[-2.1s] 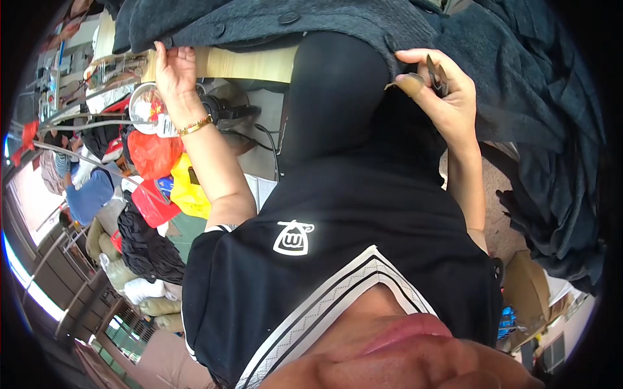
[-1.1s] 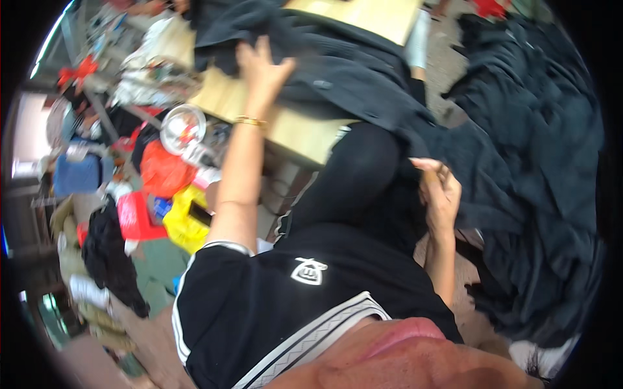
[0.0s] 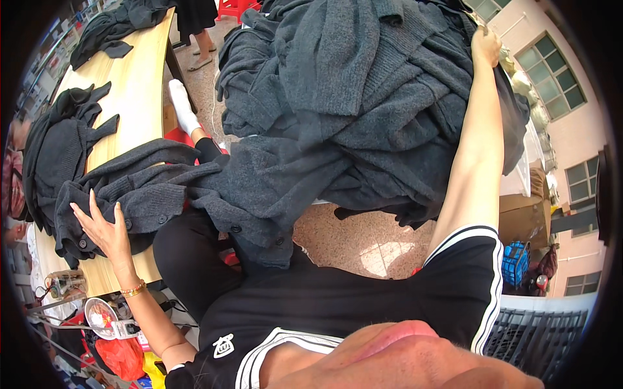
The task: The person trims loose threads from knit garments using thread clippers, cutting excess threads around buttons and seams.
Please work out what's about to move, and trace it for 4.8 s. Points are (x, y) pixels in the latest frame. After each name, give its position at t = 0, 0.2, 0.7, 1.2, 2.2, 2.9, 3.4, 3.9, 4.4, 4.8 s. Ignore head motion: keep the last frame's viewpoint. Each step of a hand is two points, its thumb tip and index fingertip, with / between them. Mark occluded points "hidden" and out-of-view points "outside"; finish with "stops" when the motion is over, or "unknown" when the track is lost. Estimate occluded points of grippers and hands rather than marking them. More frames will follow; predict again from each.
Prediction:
metal thread clippers: hidden hidden hidden hidden hidden hidden (270, 120) (244, 179) (273, 182) (299, 172)
dark gray knit cardigan: (453, 34) (446, 27) (457, 44) (410, 112) (319, 172) (257, 222) (167, 241) (168, 242) (186, 236) (181, 242)
left hand: (111, 204)/(88, 190) (112, 209)/(90, 193) (122, 189)/(102, 171) (275, 67)/(297, 71) (249, 265)/(259, 246) (220, 106)/(239, 70) (39, 229)/(37, 213) (72, 262)/(58, 265) (126, 219)/(119, 211) (101, 243)/(97, 243)
right hand: (479, 22)/(487, 27) (476, 24)/(483, 27) (459, 33)/(461, 36) (293, 246)/(327, 214) (449, 79)/(464, 72) (302, 41)/(296, 37) (237, 137)/(229, 130) (221, 198)/(212, 181) (252, 198)/(245, 174) (280, 190)/(280, 184)

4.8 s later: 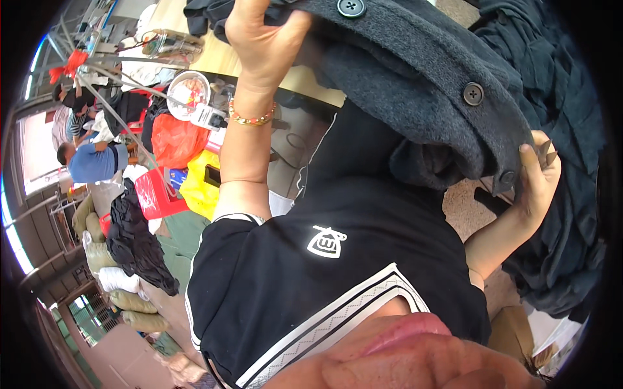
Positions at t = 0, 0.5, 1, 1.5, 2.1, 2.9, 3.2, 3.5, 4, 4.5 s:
metal thread clippers: (545, 153) (543, 122) (537, 91) (515, 110) (481, 135) (473, 128) (473, 128) (489, 128) (471, 100) (491, 154)
dark gray knit cardigan: (419, 83) (389, 82) (406, 83) (365, 57) (365, 57) (361, 52) (361, 50) (361, 61) (389, 72) (393, 78)
left hand: (297, 3)/outside outside (267, 6)/outside (475, 126)/(493, 104) (464, 117)/(471, 100) (451, 122)/(465, 105) (452, 123)/(467, 107) (446, 129)/(462, 112) (310, 9)/(305, 31) (318, 35)/(316, 58)
right hand: (521, 145)/(521, 139) (464, 59)/(462, 64) (514, 83)/(507, 78) (511, 88)/(505, 87) (473, 144)/(490, 123) (462, 138)/(482, 119) (462, 136)/(481, 119) (482, 137)/(492, 121) (461, 106)/(471, 80) (465, 144)/(468, 127)

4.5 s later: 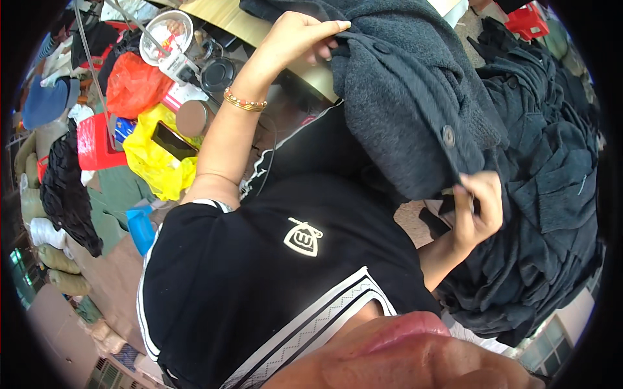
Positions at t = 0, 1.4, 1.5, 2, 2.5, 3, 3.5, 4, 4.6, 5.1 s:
metal thread clippers: (473, 202) (518, 171) (520, 169) (442, 65) (431, 65) (476, 83) (491, 127) (505, 179) hidden hidden
dark gray knit cardigan: (409, 102) (415, 117) (410, 146) (411, 121) (414, 133) (416, 35) (410, 45) (391, 22) (422, 30) (482, 0)
left hand: (349, 26)/(331, 47) (346, 21)/(357, 28) (355, 4)/(371, 9) (379, 24)/(393, 10) (373, 22)/(390, 7) (344, 60)/(351, 4) outside outside outside outside
right hand: (451, 185)/(463, 174) (504, 192)/(505, 172) (520, 171)/(526, 146) (434, 84)/(451, 43) (421, 84)/(438, 43) (462, 89)/(484, 63) (482, 126)/(493, 111) (496, 173)/(511, 163) unknown

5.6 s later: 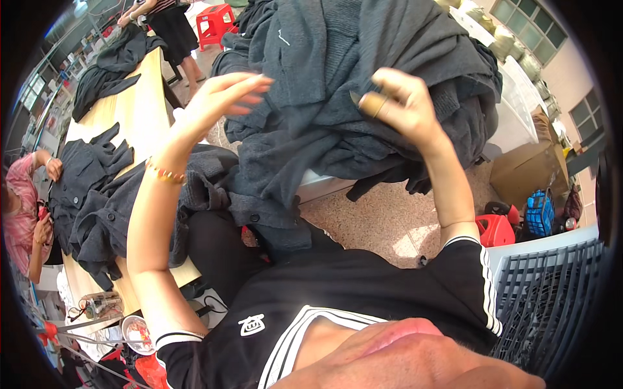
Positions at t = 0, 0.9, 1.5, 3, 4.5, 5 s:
metal thread clippers: (375, 99) (479, 72) (345, 126) hidden hidden (378, 153)
dark gray knit cardigan: (409, 53) (286, 114) (279, 158) (344, 147) (290, 170) (286, 167)
left hand: (258, 79)/(267, 81) (182, 194)/(180, 170) (235, 240)/(236, 222) (373, 232)/(385, 222) (186, 141)/(203, 133) (195, 156)/(196, 140)
right hand: (364, 105)/(369, 102) (456, 58)/(457, 43) (312, 139)/(310, 134) (394, 93)/(353, 89) (302, 145)/(287, 155) (367, 141)/(361, 152)

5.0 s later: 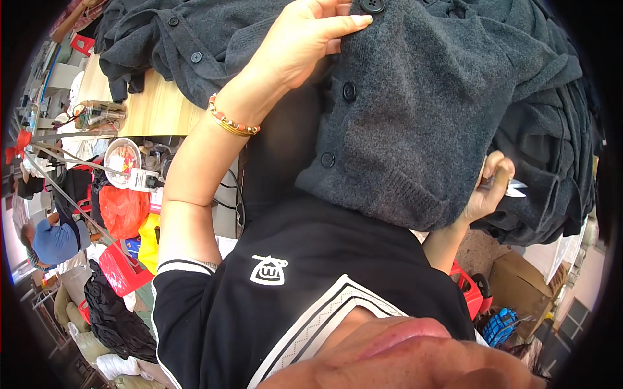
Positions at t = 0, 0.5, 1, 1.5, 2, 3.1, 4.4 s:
metal thread clippers: (508, 187) (485, 156) (484, 154) (479, 165) (486, 131) hidden (455, 127)
dark gray knit cardigan: (419, 107) (399, 129) (394, 149) (388, 165) (385, 159) (425, 143) (246, 84)
left hand: (362, 16)/(372, 2) (376, 42)/(386, 18) (345, 114)/(365, 87) (345, 124)/(350, 132) (443, 58)/(444, 72) (378, 84)/(376, 77) unknown
right hand: (509, 168)/(497, 170) (462, 140)/(469, 112) (469, 137)/(473, 113) (480, 149)/(483, 112) (461, 103)/(463, 89) (498, 147)/(503, 144) (471, 144)/(453, 125)

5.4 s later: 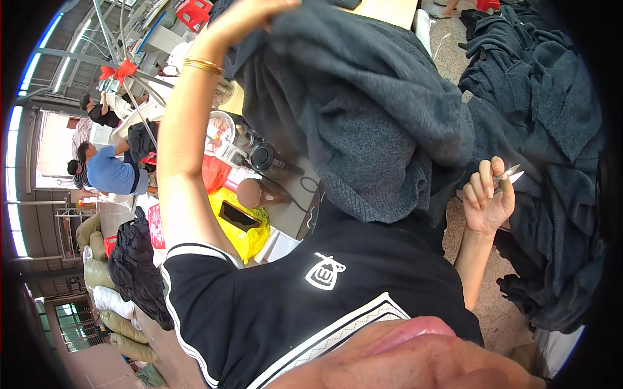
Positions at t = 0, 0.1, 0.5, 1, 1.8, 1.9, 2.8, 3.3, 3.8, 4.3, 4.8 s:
metal thread clippers: (506, 178) (510, 177) (510, 178) hidden hidden hidden hidden hidden (581, 160) (558, 126) (526, 92)
dark gray knit cardigan: (355, 107) (339, 102) (309, 51) (317, 30) (317, 30) (317, 30) (317, 30) (317, 30) hidden hidden hidden
dark gray knit cardigan: hidden hidden hidden hidden hidden hidden (581, 165) (487, 83) (450, 106) (415, 82) (375, 98)
left hand: (291, 1)/(286, 8) outside outside (430, 69)/(440, 52) (431, 77)/(441, 66) (445, 76)/(458, 67) (558, 183)/(566, 175) (287, 118)/(300, 59) (248, 50)/(249, 29) (520, 131)/(521, 113) (259, 5)/(278, 9)

